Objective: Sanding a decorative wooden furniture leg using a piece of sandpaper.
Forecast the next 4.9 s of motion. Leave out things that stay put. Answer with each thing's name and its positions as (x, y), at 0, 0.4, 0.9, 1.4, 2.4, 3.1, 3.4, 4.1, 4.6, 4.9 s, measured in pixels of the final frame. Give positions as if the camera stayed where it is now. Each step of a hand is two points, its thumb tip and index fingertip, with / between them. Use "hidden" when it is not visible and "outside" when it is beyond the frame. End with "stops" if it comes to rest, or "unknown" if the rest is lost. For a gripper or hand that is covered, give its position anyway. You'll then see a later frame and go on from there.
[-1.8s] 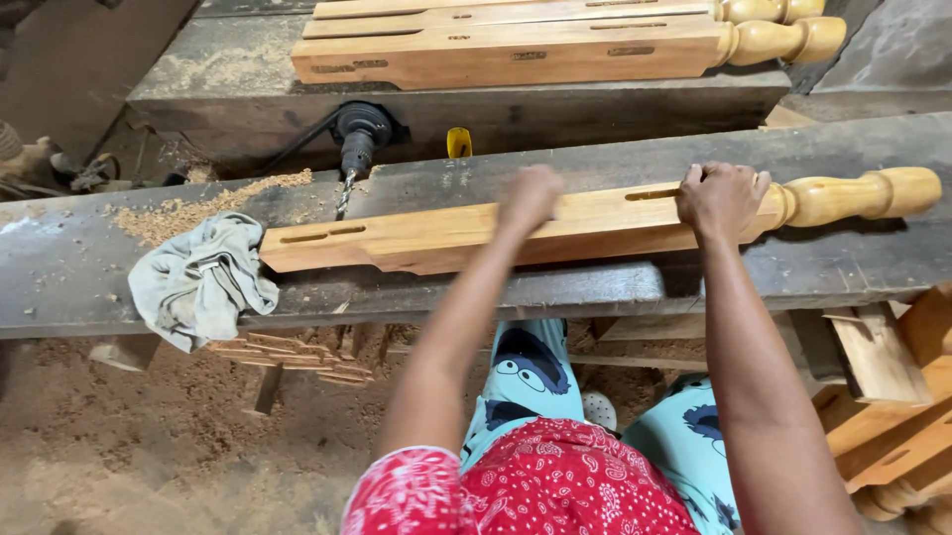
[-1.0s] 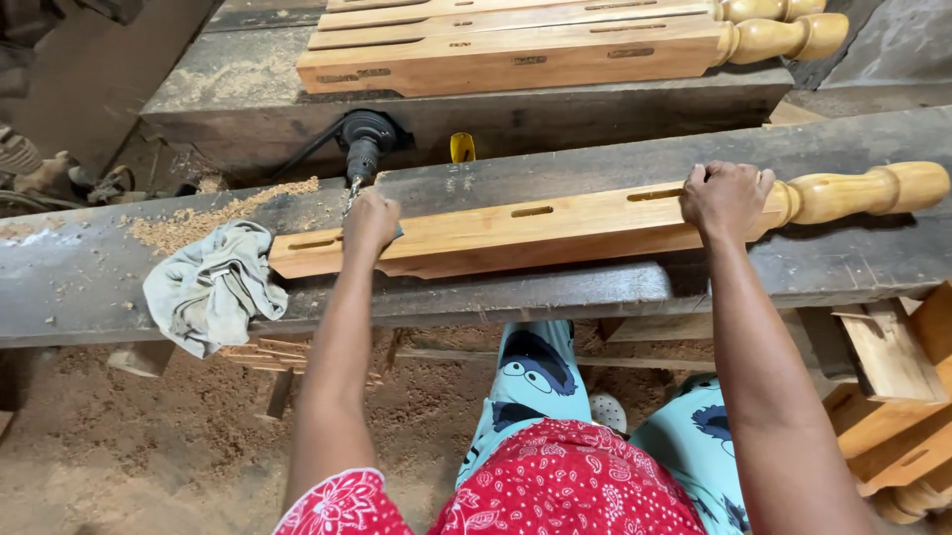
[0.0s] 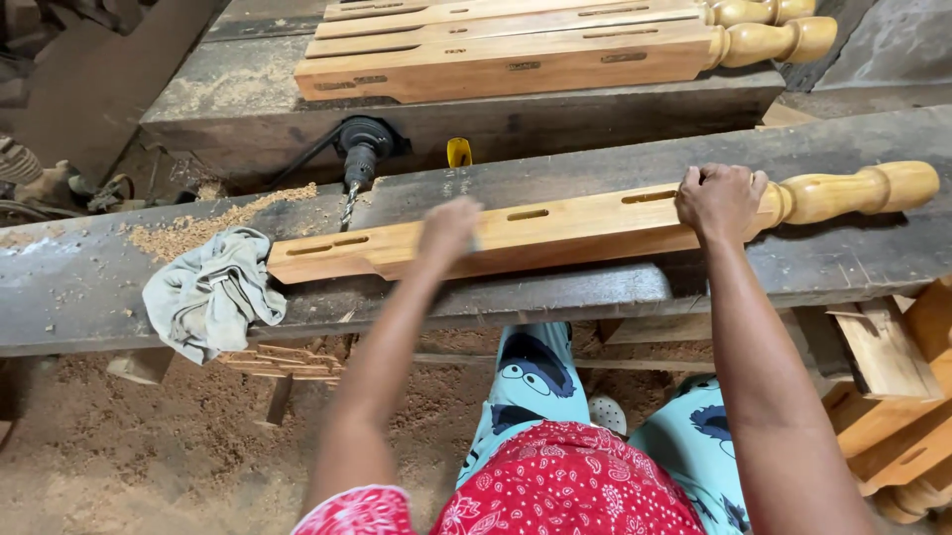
small gray piece of sandpaper: (472, 242) (395, 251) hidden hidden hidden hidden hidden hidden (520, 231) (551, 229)
left hand: (476, 209)/(470, 217) (404, 216)/(399, 233) (638, 187)/(611, 207) (437, 209)/(432, 216) (505, 215)/(506, 209) (622, 191)/(617, 195) (591, 195)/(601, 190) (557, 193)/(562, 190) (540, 196)/(545, 183) (406, 197)/(394, 215)

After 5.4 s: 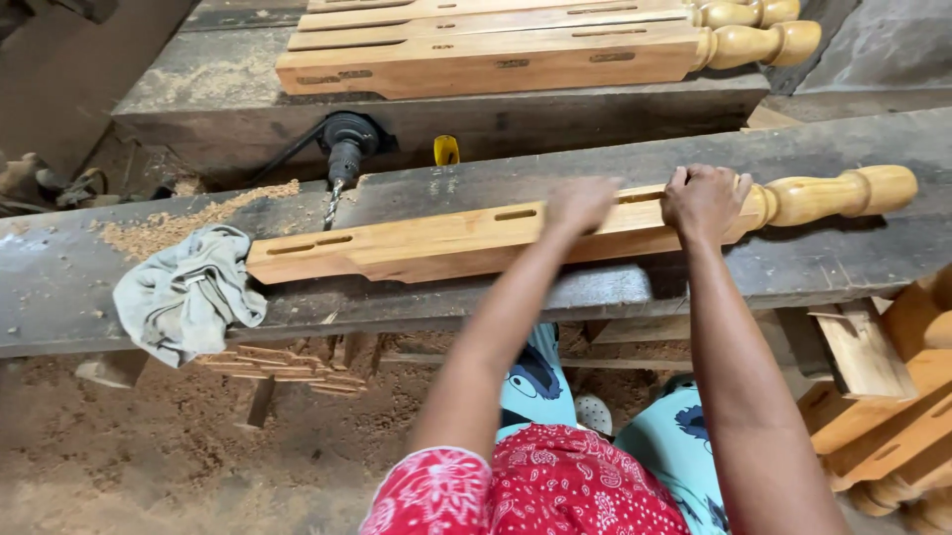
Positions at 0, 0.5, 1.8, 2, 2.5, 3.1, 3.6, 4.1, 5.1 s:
small gray piece of sandpaper: (593, 226) hidden hidden hidden (624, 210) hidden hidden hidden hidden
left hand: (607, 191)/(620, 185) (493, 195)/(499, 194) (392, 193)/(386, 212) (425, 191)/(416, 216) (651, 165)/(631, 180) (440, 183)/(430, 203) (622, 172)/(603, 188) (452, 182)/(446, 195) (552, 191)/(532, 213)

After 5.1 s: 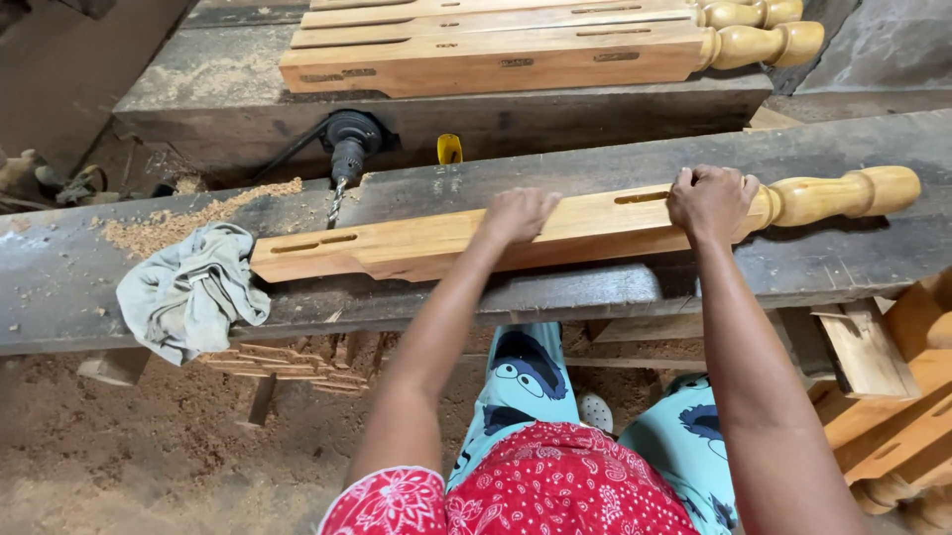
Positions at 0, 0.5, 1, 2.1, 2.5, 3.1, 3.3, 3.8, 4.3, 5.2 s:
small gray piece of sandpaper: hidden hidden (602, 225) hidden hidden hidden (542, 229) (480, 229) (442, 233) (373, 241)
left hand: (560, 194)/(539, 215) (414, 195)/(414, 200) (630, 173)/(617, 178) (608, 176)/(608, 182) (475, 205)/(466, 203) (449, 199)/(442, 213) (544, 182)/(543, 203) (474, 209)/(477, 214) (439, 204)/(443, 198) (359, 209)/(369, 219)

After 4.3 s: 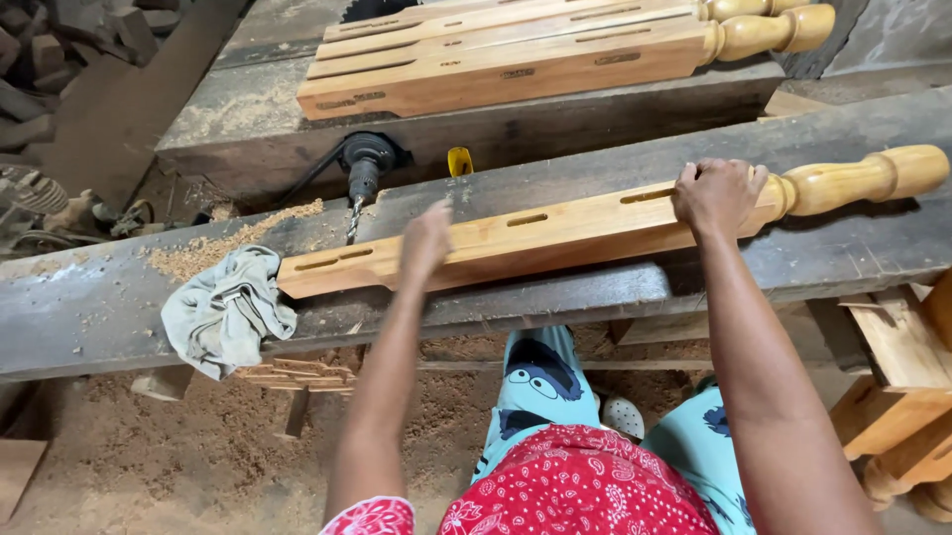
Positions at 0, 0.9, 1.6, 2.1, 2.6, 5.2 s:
small gray piece of sandpaper: (448, 240) (383, 252) (437, 237) hidden hidden (357, 240)
left hand: (443, 212)/(447, 205) (368, 221)/(378, 230) (436, 203)/(442, 203) (292, 234)/(306, 234) (335, 219)/(342, 221) (358, 195)/(364, 205)
right hand: (689, 165)/(695, 177) (693, 171)/(695, 174) (688, 171)/(691, 182) (693, 168)/(698, 180) (703, 167)/(702, 185) (713, 165)/(713, 178)

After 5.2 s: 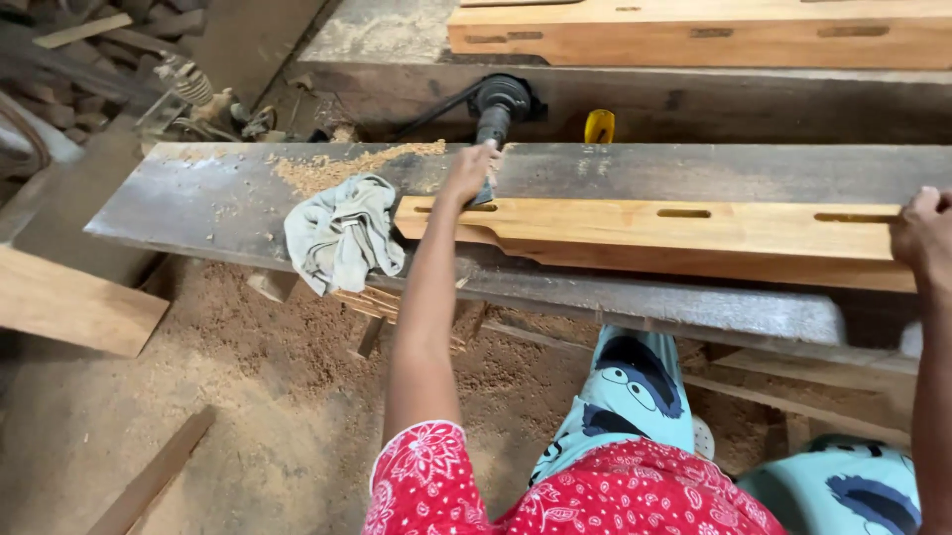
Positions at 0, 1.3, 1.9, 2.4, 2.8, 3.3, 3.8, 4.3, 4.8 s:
small gray piece of sandpaper: (483, 193) (541, 207) (515, 201) (418, 203) (468, 214) (461, 217) (455, 221) hidden hidden
left hand: (496, 148)/(498, 159) (557, 175)/(557, 157) (526, 167)/(531, 176) (416, 170)/(422, 173) (471, 172)/(478, 159) (392, 181)/(394, 182) (456, 177)/(458, 169) (535, 181)/(542, 166) (439, 180)/(441, 176)
right hand: (939, 192)/(930, 208) (916, 204)/(924, 228) (915, 209)/(926, 223) (921, 209)/(926, 224) (905, 203)/(912, 215) (909, 205)/(916, 220) (921, 207)/(910, 228) (927, 201)/(922, 222) (923, 214)/(913, 231)

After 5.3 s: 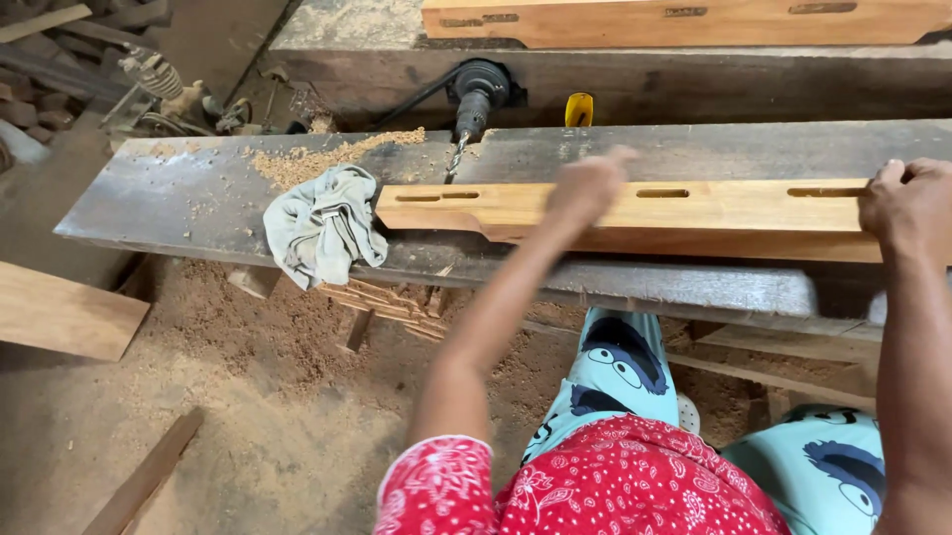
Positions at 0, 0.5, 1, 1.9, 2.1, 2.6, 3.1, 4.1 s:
small gray piece of sandpaper: hidden (490, 224) (476, 220) (510, 235) (508, 228) (525, 236) (543, 244) (470, 207)
left hand: (618, 164)/(631, 156) (486, 169)/(495, 162) (471, 165)/(478, 174) (510, 180)/(521, 172) (512, 173)/(517, 162) (441, 167)/(446, 161) (551, 183)/(559, 173) (463, 139)/(459, 132)
right hand: (894, 174)/(882, 193) (903, 174)/(892, 194) (883, 174)/(867, 199) (875, 170)/(858, 196) (879, 173)/(862, 197) (876, 174)/(874, 189) (877, 172)/(862, 196) (882, 178)/(870, 199)

